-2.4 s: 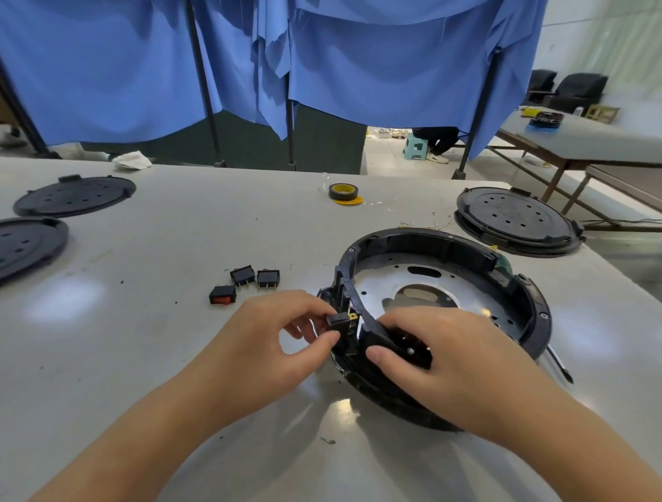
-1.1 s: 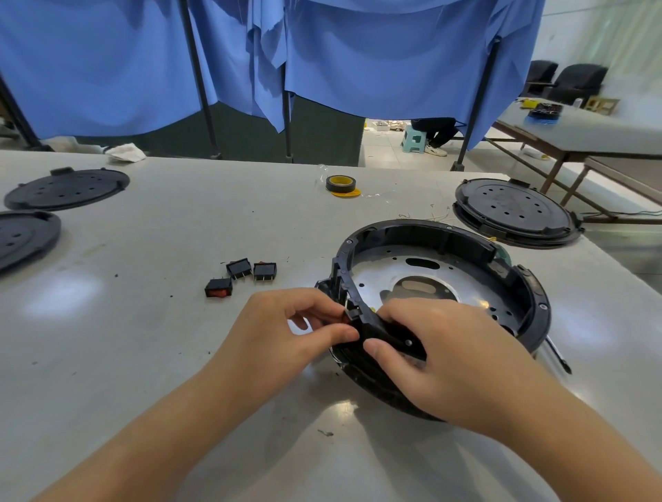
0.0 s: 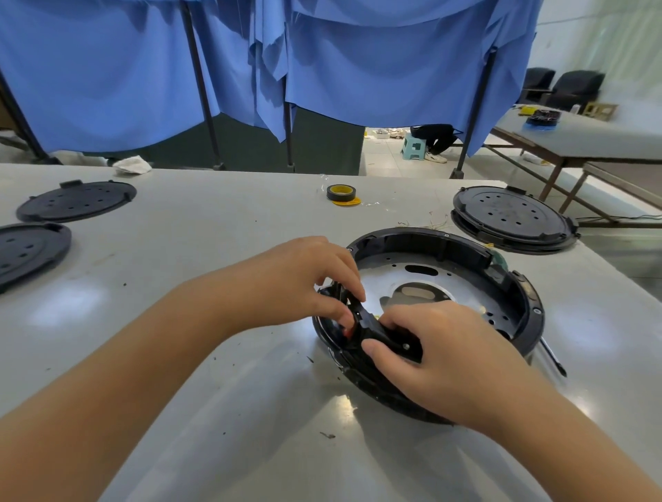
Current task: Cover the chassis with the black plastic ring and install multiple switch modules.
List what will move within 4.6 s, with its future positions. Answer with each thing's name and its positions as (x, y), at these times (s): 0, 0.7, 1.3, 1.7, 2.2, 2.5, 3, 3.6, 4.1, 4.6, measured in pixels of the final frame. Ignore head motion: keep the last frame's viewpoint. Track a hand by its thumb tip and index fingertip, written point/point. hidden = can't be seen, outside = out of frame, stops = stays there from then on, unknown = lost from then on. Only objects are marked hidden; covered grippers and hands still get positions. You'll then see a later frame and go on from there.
round chassis with black plastic ring: (429, 314) (430, 314) (434, 309) (426, 306) (402, 285) (392, 277) (385, 273) stops
black and red rocker switch: (352, 327) (356, 331) (371, 342) (381, 350) (383, 329) (377, 312) (370, 309) (363, 306) stops
black and red rocker switch: (268, 277) (268, 277) (268, 277) (268, 277) (268, 277) (269, 278) (270, 278) (281, 271) (332, 276) (347, 297)
left hand: (359, 316)/(372, 299) (367, 324)/(373, 310) (395, 337)/(393, 317) (384, 331)/(387, 319) (384, 309)/(383, 295) (327, 242)/(339, 230) (278, 278)/(264, 270) (287, 274)/(283, 269) (338, 287)/(342, 271) (354, 309)/(360, 292)
right hand: (363, 342)/(400, 349) (368, 341)/(409, 352) (395, 357)/(444, 353) (383, 346)/(441, 348) (389, 322)/(414, 327) (376, 306)/(400, 314) (360, 286)/(400, 308) (365, 301)/(381, 303) stops

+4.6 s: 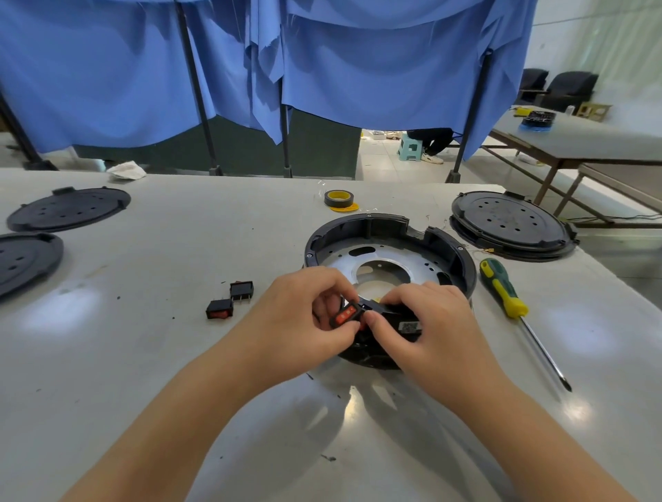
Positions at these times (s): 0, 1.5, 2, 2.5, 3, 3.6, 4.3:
black and red rocker switch: (363, 322) (362, 321) (362, 321) (363, 320) (377, 329) hidden hidden
black and red rocker switch: (346, 314) (326, 302) (345, 309) (350, 311) (355, 323) stops
left hand: (354, 325)/(360, 307) (334, 304)/(331, 295) (356, 322)/(334, 308) (363, 324)/(341, 308) (351, 316)/(353, 275) (357, 314)/(362, 291) (356, 308)/(363, 291)
right hand: (368, 316)/(381, 319) (369, 312)/(379, 318) (367, 313)/(379, 318) (366, 315)/(376, 317) (382, 323)/(397, 323) (365, 318)/(391, 312) (366, 317)/(391, 315)

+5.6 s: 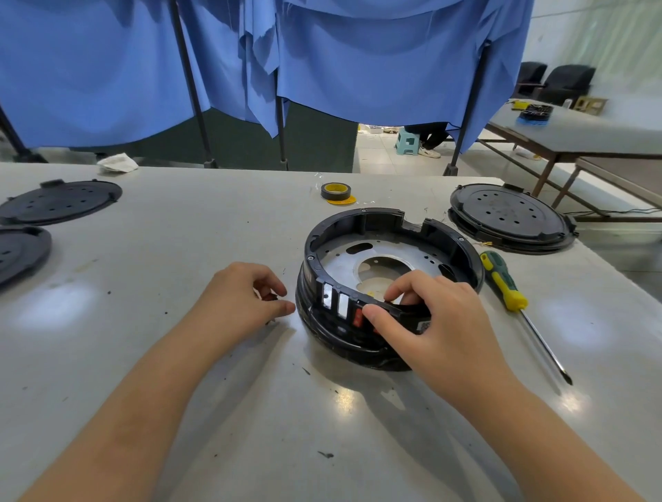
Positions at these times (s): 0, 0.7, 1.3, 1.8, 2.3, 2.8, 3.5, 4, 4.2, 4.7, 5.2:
black and red rocker switch: (358, 316) (358, 316) (358, 315) (358, 316) (360, 316) (360, 316) (365, 321) (382, 329) stops
black and red rocker switch: (269, 298) (323, 302) (329, 307) (341, 307) (343, 308) (346, 311) (346, 315) (361, 322) (361, 323) (361, 320) (359, 327)
left hand: (294, 303)/(285, 296) (315, 308)/(336, 292) (326, 320)/(330, 296) (346, 324)/(334, 304) (338, 310)/(337, 306) (337, 309)/(355, 297) (347, 309)/(357, 285) (362, 317)/(368, 294) (358, 316)/(370, 290) (350, 323)/(368, 293) (352, 316)/(369, 293)
right hand: (367, 313)/(384, 309) (368, 311)/(386, 309) (367, 311)/(385, 308) (368, 311)/(384, 306) (370, 309)/(388, 307) (370, 310)/(387, 308) (374, 313)/(392, 311) (352, 337)/(368, 313) (352, 339)/(367, 313) (355, 328)/(367, 311) (360, 315)/(370, 311)

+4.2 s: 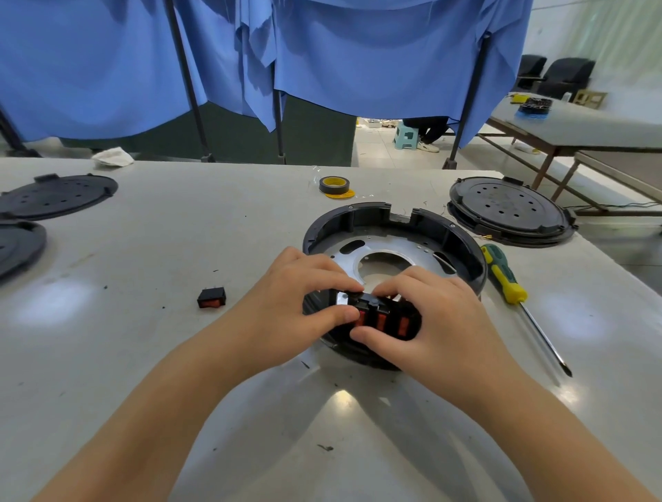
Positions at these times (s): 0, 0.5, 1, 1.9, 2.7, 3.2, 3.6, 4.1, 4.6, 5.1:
black and red rocker switch: (211, 298) (211, 298) (211, 298) (211, 298) (211, 298) (211, 298) (246, 283) (287, 265) (366, 290) (359, 278)
left hand: (357, 309)/(369, 283) (349, 317)/(367, 286) (351, 309)/(368, 286) (351, 313)/(366, 285) (353, 303)/(366, 284) (325, 264)/(336, 238) (234, 294)/(229, 281) (295, 273)/(311, 240) (376, 309)/(393, 256) (360, 282)/(364, 269)
right hand: (351, 332)/(366, 306) (354, 321)/(366, 303) (360, 308)/(370, 304) (363, 319)/(370, 303) (366, 311)/(369, 299) (360, 306)/(364, 294) (360, 306)/(366, 294) (362, 305)/(365, 290) (386, 283)/(376, 295) (388, 280)/(379, 290)

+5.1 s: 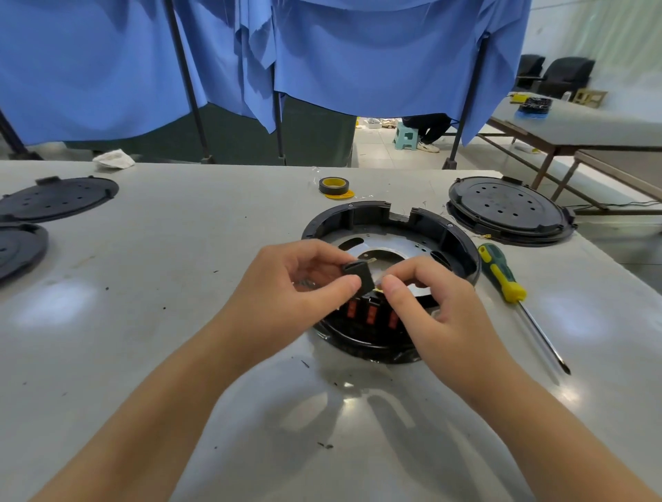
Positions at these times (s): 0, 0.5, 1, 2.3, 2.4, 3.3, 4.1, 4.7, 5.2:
black and red rocker switch: (393, 319) (391, 322) hidden (394, 315) (394, 315) hidden hidden hidden (378, 323)
black and red rocker switch: (371, 314) (371, 313) hidden hidden hidden hidden hidden hidden (356, 317)
black and red rocker switch: (358, 277) (326, 300) (327, 300) (327, 304) (327, 305) (329, 300) (331, 301) (331, 302) (319, 295)
left hand: (359, 281)/(363, 268) (332, 315)/(319, 300) (334, 312)/(312, 303) (332, 288)/(337, 251) (330, 288)/(342, 259) (323, 290)/(344, 269) (320, 300)/(341, 275) (327, 283)/(343, 273) (348, 307)/(330, 277)
right hand: (387, 279)/(378, 289) (378, 284)/(372, 301) (367, 303)/(363, 289) (364, 309)/(359, 288) (365, 307)/(361, 288) (338, 303)/(368, 299) (339, 300)/(361, 296) (340, 287)/(357, 298) (422, 269)/(428, 299)

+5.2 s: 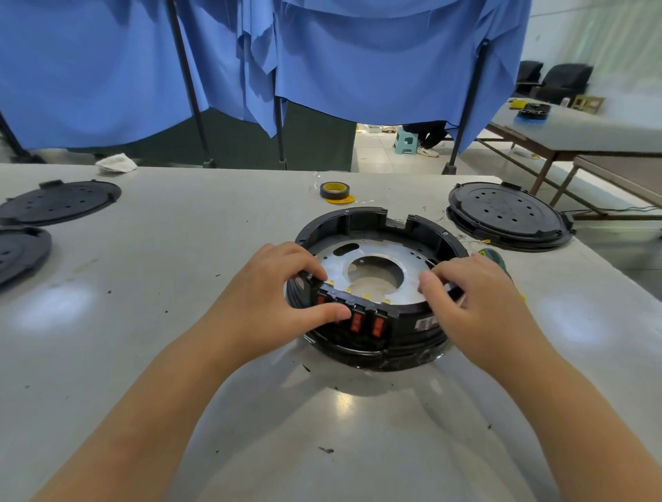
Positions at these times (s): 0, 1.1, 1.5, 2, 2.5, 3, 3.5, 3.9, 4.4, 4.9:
round chassis with black plastic ring: (379, 285) (373, 285) (356, 295) (352, 297) (346, 297) (343, 300) stops
black and red rocker switch: (379, 327) (364, 329) (306, 333) (294, 329) (288, 311) (281, 293) (274, 272) (271, 265) stops
black and red rocker switch: (357, 322) (343, 323) (289, 324) (279, 318) (279, 300) (280, 281) (280, 260) (280, 255) stops
black and red rocker switch: (321, 300) (309, 298) hidden hidden hidden hidden (298, 241) stops
left hand: (349, 312)/(331, 282) (350, 307)/(321, 281) (323, 283)/(314, 268) (305, 270)/(315, 257) (369, 290)/(324, 325) (298, 262)/(261, 296) (396, 324)/(360, 332) (401, 324)/(361, 336) (406, 338)/(343, 341) (408, 333)/(341, 338)
right hand: (422, 274)/(428, 304) (365, 318)/(413, 322) (350, 343)/(347, 321) (392, 287)/(414, 325) (408, 274)/(406, 314) (357, 340)/(371, 346) (420, 310)/(406, 320) (393, 301)/(387, 305) (459, 255)/(455, 233) (452, 243)/(464, 237)

